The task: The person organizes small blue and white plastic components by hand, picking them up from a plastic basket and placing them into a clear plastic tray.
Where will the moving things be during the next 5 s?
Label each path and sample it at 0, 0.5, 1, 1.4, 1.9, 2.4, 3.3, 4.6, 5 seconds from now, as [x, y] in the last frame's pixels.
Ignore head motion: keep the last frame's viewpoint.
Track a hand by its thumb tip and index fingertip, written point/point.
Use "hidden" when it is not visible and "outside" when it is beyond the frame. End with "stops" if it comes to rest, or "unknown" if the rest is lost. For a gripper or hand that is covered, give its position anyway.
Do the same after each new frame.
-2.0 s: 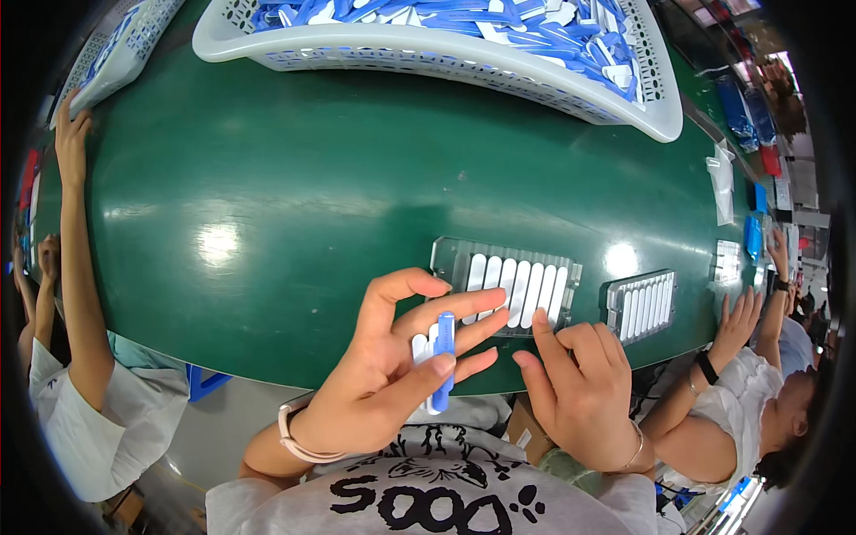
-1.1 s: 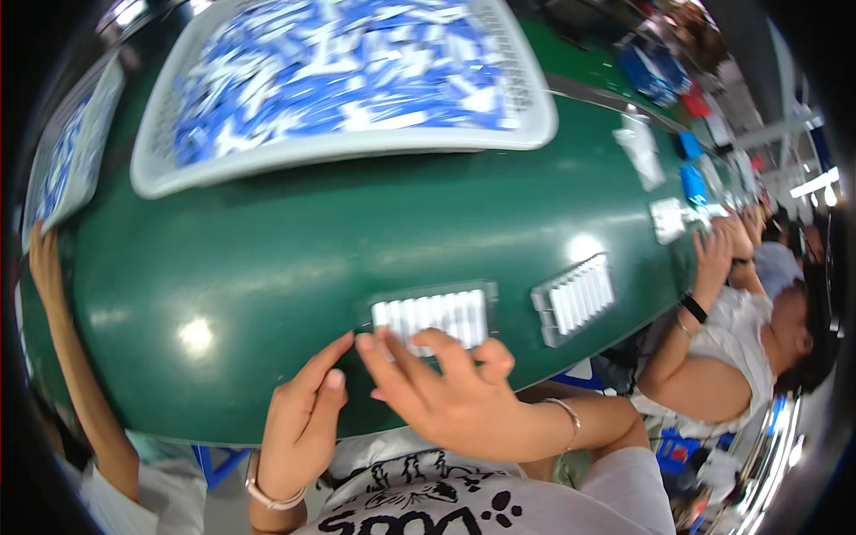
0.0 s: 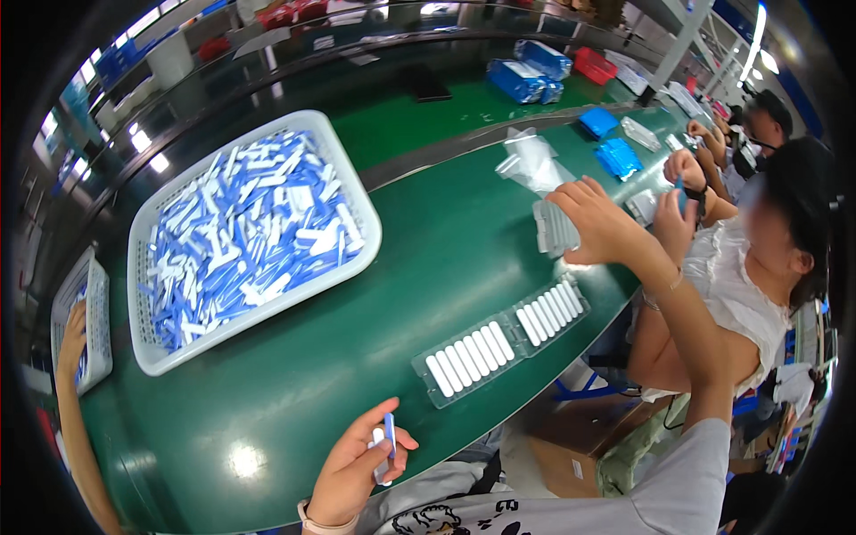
clear plastic tray: [559, 226] [328, 421] [379, 411] stops
bunch of blue and white plastic pieces: [384, 448] [291, 489] [335, 477] [368, 472] [373, 469] [374, 485] [360, 472] hidden hidden
blue and white plastic piece: hidden [322, 458] [381, 447] [415, 382] [418, 390] [408, 395] stops
blue and white plastic piece: hidden hidden hidden [369, 453] [374, 449] [400, 434] [398, 401] stops
blue and white plastic piece: hidden hidden hidden hidden hidden hidden hidden [353, 448] [359, 422]
left hand: [391, 444]/[394, 402] [304, 469]/[302, 469] [365, 461]/[363, 475] [366, 464]/[377, 418] [376, 459]/[362, 405] [381, 485]/[389, 417] [385, 478]/[327, 431] [351, 454]/[346, 438] [360, 421]/[349, 423]
right hand: [572, 247]/[551, 199] [355, 438]/[296, 395] [393, 454]/[360, 440] [437, 404]/[423, 399] [449, 417]/[422, 398] [406, 415]/[397, 410] [389, 449]/[374, 429] [402, 393]/[391, 387] [394, 395]/[369, 368]

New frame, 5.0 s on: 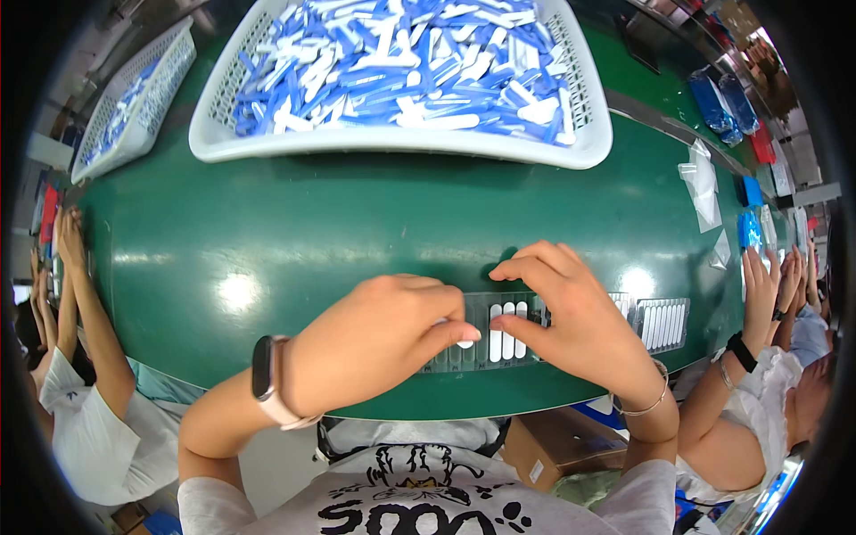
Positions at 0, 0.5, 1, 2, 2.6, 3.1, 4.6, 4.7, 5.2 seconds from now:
bunch of blue and white plastic pieces: hidden hidden hidden hidden [394, 101] [368, 37] [409, 378] stops
blue and white plastic piece: [465, 337] [486, 326] [479, 338] [487, 332] stops
blue and white plastic piece: hidden hidden hidden hidden hidden hidden [504, 335] [500, 334] [476, 330]
left hand: [461, 334]/[444, 330] [479, 337]/[474, 297] [451, 364]/[471, 326] [382, 137]/[390, 44] [388, 138]/[384, 93] [381, 46]/[380, 32] [426, 395]/[436, 387] [429, 392]/[428, 388] [429, 389]/[418, 388]
right hand: [508, 322]/[503, 277] [543, 361]/[564, 334] [524, 364]/[537, 352] [464, 398]/[478, 357] [477, 387]/[487, 357] [484, 383]/[499, 356] [524, 331]/[522, 319] [511, 333]/[513, 326] [494, 320]/[485, 282]

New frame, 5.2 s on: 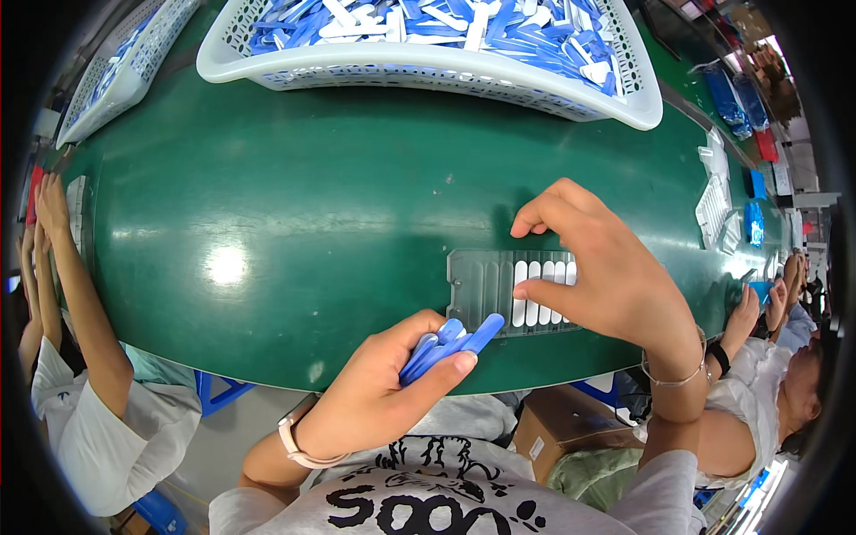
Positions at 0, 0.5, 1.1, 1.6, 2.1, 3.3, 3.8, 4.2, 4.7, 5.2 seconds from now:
clear plastic tray: [518, 293] [518, 293] [518, 293] [518, 293] [518, 293] [518, 293] [521, 294] [519, 293] [519, 295] [563, 290]
bunch of blue and white plastic pieces: [445, 349] [442, 356] [435, 341] [444, 356] [432, 345] [419, 343] [421, 344] [417, 348] [414, 358] [464, 361]
blue and white plastic piece: [481, 336] [503, 364] [508, 302] stops
blue and white plastic piece: hidden hidden [468, 336] [492, 361] [494, 296] [484, 297] stops
blue and white plastic piece: hidden hidden hidden hidden hidden [475, 296] [459, 302] stops
left hand: [473, 360]/[456, 358] [475, 369]/[485, 372] [455, 348]/[454, 344] [471, 359]/[475, 365] [459, 352]/[457, 338] [450, 347]/[440, 307] [445, 356]/[431, 276] [445, 360]/[431, 277] [442, 370]/[439, 294] [482, 362]/[488, 284]
right hand: [537, 282]/[530, 240] [514, 357]/[502, 347] [515, 289]/[522, 243] [504, 351]/[499, 332] [512, 276]/[527, 260] [500, 356]/[491, 327] [501, 395]/[512, 329] [499, 410]/[516, 320] [492, 405]/[505, 326] [551, 345]/[564, 259]

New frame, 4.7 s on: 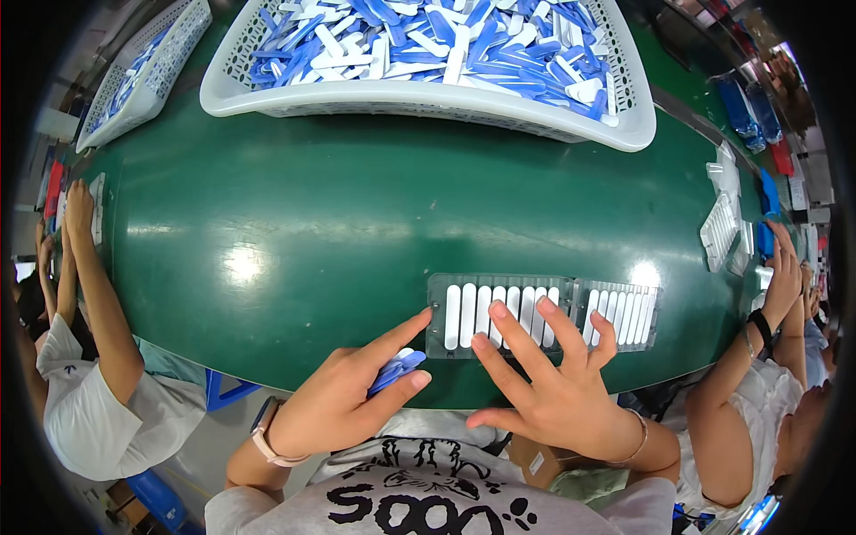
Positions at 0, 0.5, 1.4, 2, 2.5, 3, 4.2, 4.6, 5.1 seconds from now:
clear plastic tray: [500, 316] [540, 313] [585, 322] [616, 328] stops
clear plastic tray: [720, 233] [720, 233] [600, 272] [487, 322] stops
bunch of blue and white plastic pieces: [396, 369] [440, 376] [398, 351] [456, 392] [465, 394] [471, 415] [433, 424] [438, 420] [456, 438]
blue and white plastic piece: hidden hidden hidden [477, 413] [548, 319] [539, 326] stops
blue and white plastic piece: hidden hidden hidden hidden hidden [467, 407] [532, 320] [530, 328] [530, 328]
blue and white plastic piece: hidden hidden hidden hidden hidden hidden [454, 409] [457, 404] [517, 422]
left hand: [421, 383]/[424, 311] [460, 378]/[468, 304] [415, 359]/[424, 356] [470, 404]/[485, 408] [470, 410]/[507, 379] [476, 437]/[506, 412] [442, 396]/[421, 443] [440, 399]/[420, 433] [497, 408]/[483, 458]
right hand: [472, 420]/[488, 345] [536, 366]/[550, 281] [593, 326]/[620, 218] [492, 408]/[486, 390] [552, 319]/[551, 283] [490, 417]/[487, 387] [523, 379]/[543, 342] [527, 389]/[556, 336] [531, 420]/[539, 397]

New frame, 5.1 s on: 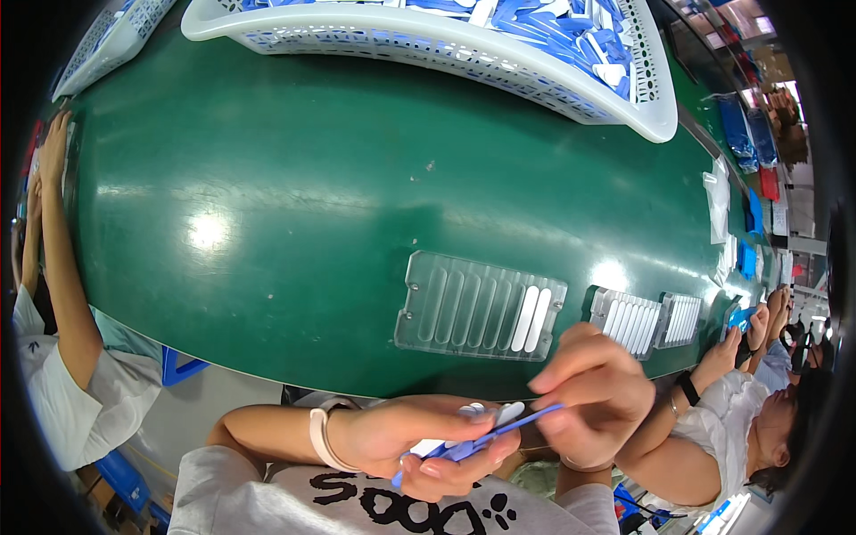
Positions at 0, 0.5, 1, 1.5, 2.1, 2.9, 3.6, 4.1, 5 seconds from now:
bunch of blue and white plastic pieces: [448, 439] [420, 404] [447, 400] [448, 398] [446, 398] [397, 382] [401, 383] [388, 401] [383, 359]
blue and white plastic piece: [519, 423] [509, 315] stops
blue and white plastic piece: hidden hidden [469, 393] [471, 392] [467, 391] [490, 416] [502, 319] [498, 313] [498, 313]
blue and white plastic piece: hidden hidden hidden hidden hidden hidden [445, 387] [455, 422] [451, 407]
left hand: [496, 406]/[477, 460] [439, 379]/[437, 439] [480, 421]/[470, 402] [479, 423]/[468, 402] [475, 422]/[468, 399] [439, 419]/[437, 385] [430, 405]/[432, 362] [434, 427]/[428, 395] [435, 409]/[416, 372]
right hand: [530, 419]/[542, 395] [510, 360]/[514, 359] [514, 353]/[514, 345] [537, 352]/[530, 330] [514, 379]/[544, 315] [500, 443]/[498, 458] [515, 320]/[525, 287] [464, 425]/[483, 418] [462, 435]/[451, 449]

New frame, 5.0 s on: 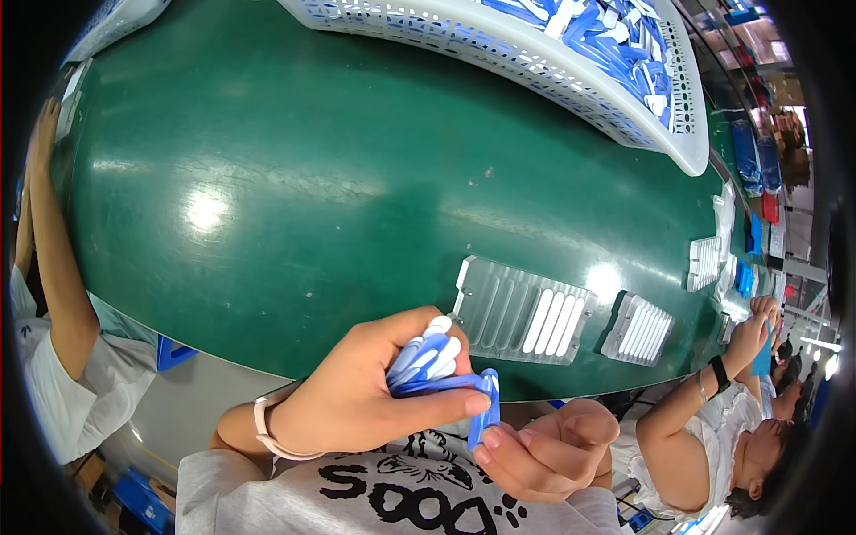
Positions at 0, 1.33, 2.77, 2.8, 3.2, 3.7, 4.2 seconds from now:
bunch of blue and white plastic pieces: [425, 361] [407, 359] [424, 355] [425, 355] [428, 340] [429, 344] [436, 362]
blue and white plastic piece: [484, 408] [468, 396] [527, 318] stops
blue and white plastic piece: hidden hidden [451, 357] [452, 355] [540, 314] [498, 317] [498, 317]
blue and white plastic piece: hidden hidden hidden hidden hidden [438, 347] [558, 333]
left hand: [474, 411]/[461, 376] [468, 391]/[445, 365] [445, 376]/[455, 344] [447, 373]/[455, 339] [435, 359]/[461, 331] [445, 366]/[471, 323] [454, 389]/[488, 341]
right hand: [494, 435]/[483, 449] [536, 343]/[566, 339] [532, 312]/[547, 277] [533, 312]/[549, 275] [550, 332]/[574, 328] [504, 365]/[525, 342] [546, 349]/[580, 339]

